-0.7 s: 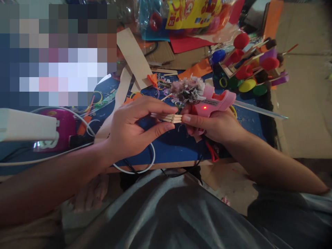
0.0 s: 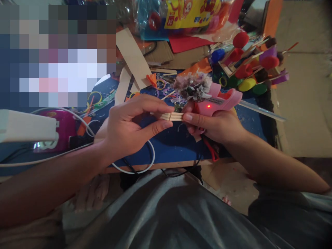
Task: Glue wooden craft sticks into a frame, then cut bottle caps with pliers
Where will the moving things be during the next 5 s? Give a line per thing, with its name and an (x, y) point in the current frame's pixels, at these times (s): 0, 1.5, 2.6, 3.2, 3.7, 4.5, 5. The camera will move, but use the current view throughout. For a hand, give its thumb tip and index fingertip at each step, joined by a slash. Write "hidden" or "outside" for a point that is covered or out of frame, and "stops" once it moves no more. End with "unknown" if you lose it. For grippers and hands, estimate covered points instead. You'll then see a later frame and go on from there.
pink hot glue gun: (207, 99) (213, 103) (214, 98) (218, 90) (210, 103) (209, 103) (212, 96)
short wooden stick bundle: (165, 117) (165, 116) (161, 112) (164, 113) (169, 120) (169, 121) (160, 107)
long wooden stick bundle: (177, 117) (180, 119) (181, 113) (193, 116) (182, 124) (182, 124) (184, 117)
left hand: (174, 125)/(175, 113) (174, 126)/(176, 113) (172, 121)/(171, 108) (175, 123)/(172, 110) (176, 130)/(179, 117) (175, 131)/(178, 119) (174, 114)/(166, 98)
right hand: (175, 117)/(185, 116) (179, 127)/(187, 117) (183, 121)/(188, 111) (186, 115)/(188, 103) (177, 136)/(183, 118) (177, 136)/(186, 118) (179, 119)/(186, 109)

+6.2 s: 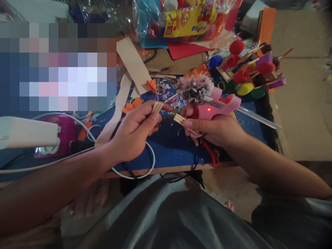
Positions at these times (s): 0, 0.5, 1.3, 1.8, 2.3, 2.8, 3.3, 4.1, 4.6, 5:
pink hot glue gun: (208, 103) (205, 107) (207, 108) (209, 109) (209, 110) (208, 111) (207, 114) (216, 99) (214, 101) (213, 104)
short wooden stick bundle: (157, 109) (167, 118) (170, 126) (171, 129) (172, 129) (171, 129) (173, 130) (169, 124) (166, 121) (166, 121)
long wooden stick bundle: (184, 123) (181, 126) (180, 127) (180, 130) (181, 131) (180, 131) (180, 132) (187, 120) (184, 119) (182, 121)
left hand: (165, 108)/(171, 116) (174, 119)/(177, 118) (178, 133)/(178, 122) (177, 135)/(182, 128) (177, 134)/(183, 129) (178, 136)/(183, 130) (177, 136)/(183, 128) (173, 130)/(178, 123) (172, 128)/(175, 118) (171, 128)/(177, 117)
right hand: (179, 124)/(184, 115) (175, 136)/(186, 120) (177, 138)/(185, 122) (178, 141)/(187, 125) (179, 141)/(187, 126) (178, 142)/(187, 126) (176, 139)/(185, 130) (185, 117)/(194, 108) (186, 118)/(196, 113) (183, 124)/(195, 116)

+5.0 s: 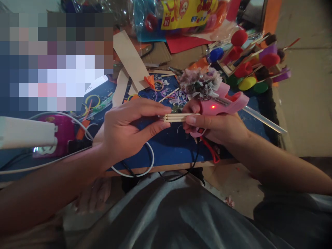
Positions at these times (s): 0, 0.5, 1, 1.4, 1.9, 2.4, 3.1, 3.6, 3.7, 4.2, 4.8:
pink hot glue gun: (213, 99) (213, 101) (217, 98) (214, 99) (210, 103) (215, 110) (209, 115) (210, 114) (210, 114) (212, 113) (214, 114)
short wooden stick bundle: (164, 118) (164, 119) (161, 115) (163, 118) (164, 120) (150, 102) (156, 110) (153, 110) (154, 110) stops
long wooden stick bundle: (181, 118) (181, 118) (180, 115) (180, 118) (179, 121) (182, 138) (179, 145) (180, 144) stops
left hand: (169, 125)/(175, 114) (171, 124)/(175, 116) (168, 122)/(169, 111) (171, 124)/(174, 116) (172, 129)/(178, 118) (157, 110)/(154, 94) (158, 116)/(156, 98) (156, 117)/(153, 99) (156, 118)/(154, 100) (156, 117)/(154, 101) (155, 120)/(152, 101)
right hand: (181, 121)/(195, 113) (182, 122)/(192, 115) (182, 120)/(191, 112) (181, 126)/(192, 116) (181, 125)/(186, 119) (180, 150)/(198, 130) (179, 158)/(195, 140) (180, 158)/(197, 139) (180, 153)/(196, 139) (180, 158)/(197, 138) (181, 158)/(198, 140)

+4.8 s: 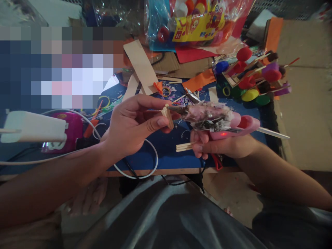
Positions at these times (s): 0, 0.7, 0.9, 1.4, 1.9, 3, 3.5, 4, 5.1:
pink hot glue gun: (222, 122) (222, 123) (221, 124) (222, 122) (220, 124) (221, 123) (222, 122) (220, 124) (231, 113)
long wooden stick bundle: (187, 147) (187, 148) (185, 149) (187, 146) (186, 149) (187, 148) (187, 146) (186, 148) (192, 134)
left hand: (166, 124)/(166, 106) (168, 124)/(165, 107) (169, 128)/(166, 109) (166, 121)/(165, 105) (168, 123)/(166, 106) (168, 123)/(164, 106) (167, 126)/(165, 107) (169, 124)/(165, 105) (175, 125)/(171, 109)
right hand: (189, 161)/(204, 145) (187, 152)/(204, 148) (187, 153)/(203, 147) (188, 156)/(202, 144) (188, 151)/(203, 148) (188, 160)/(205, 145) (187, 160)/(205, 143) (188, 156)/(205, 145) (194, 145)/(209, 131)

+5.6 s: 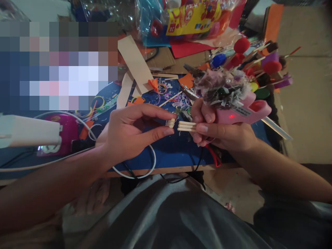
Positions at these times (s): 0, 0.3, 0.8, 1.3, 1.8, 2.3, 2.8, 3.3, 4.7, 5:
pink hot glue gun: (232, 105) (232, 105) (230, 107) (229, 107) (229, 109) (228, 108) stops
short wooden stick bundle: (171, 123) (171, 123) (172, 127) (173, 128) stops
left hand: (174, 133)/(173, 118) (174, 134)/(171, 120) (175, 137)/(175, 124) (178, 138)/(176, 127) (175, 139)/(174, 126) (177, 137)/(177, 127) (178, 140)/(178, 128) (177, 141)/(177, 131) (176, 139)/(176, 132) (177, 137)/(176, 128)
right hand: (193, 130)/(208, 126) (193, 132)/(207, 126) (190, 131)/(205, 126) (184, 141)/(204, 127) (184, 143)/(203, 129) (186, 145)/(202, 130) (184, 144)/(198, 135) (184, 143)/(198, 134) (184, 146)/(201, 131) (186, 146)/(199, 131)

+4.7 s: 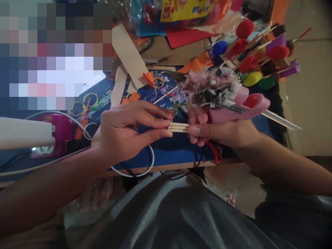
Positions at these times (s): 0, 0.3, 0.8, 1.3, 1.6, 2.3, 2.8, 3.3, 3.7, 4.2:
pink hot glue gun: (226, 102) (226, 101) (232, 98) (230, 100) (226, 105) (243, 76) (223, 94) (234, 86) (240, 79) (233, 80)
short wooden stick bundle: (170, 127) (170, 126) (168, 124) (174, 135) (176, 138) (175, 136) (176, 140) (176, 140) (176, 139) (170, 135)
long wooden stick bundle: (183, 128) (183, 127) (185, 126) (194, 146) (194, 150) (197, 141) (197, 147) (195, 145) (196, 146) (193, 126)
left hand: (173, 137)/(172, 129) (174, 135)/(172, 125) (172, 134)/(170, 121) (177, 146)/(180, 136) (179, 153)/(182, 140) (176, 148)/(173, 129) (177, 150)/(191, 121) (177, 149)/(195, 118) (175, 148)/(193, 116) (171, 126)/(175, 103)
right hand: (181, 144)/(200, 127) (182, 144)/(198, 127) (192, 132)/(204, 119) (186, 134)/(204, 118) (180, 142)/(200, 124) (199, 91)/(214, 91) (188, 119)/(200, 112) (186, 119)/(204, 107) (197, 96)/(207, 97) (186, 104)/(202, 99)

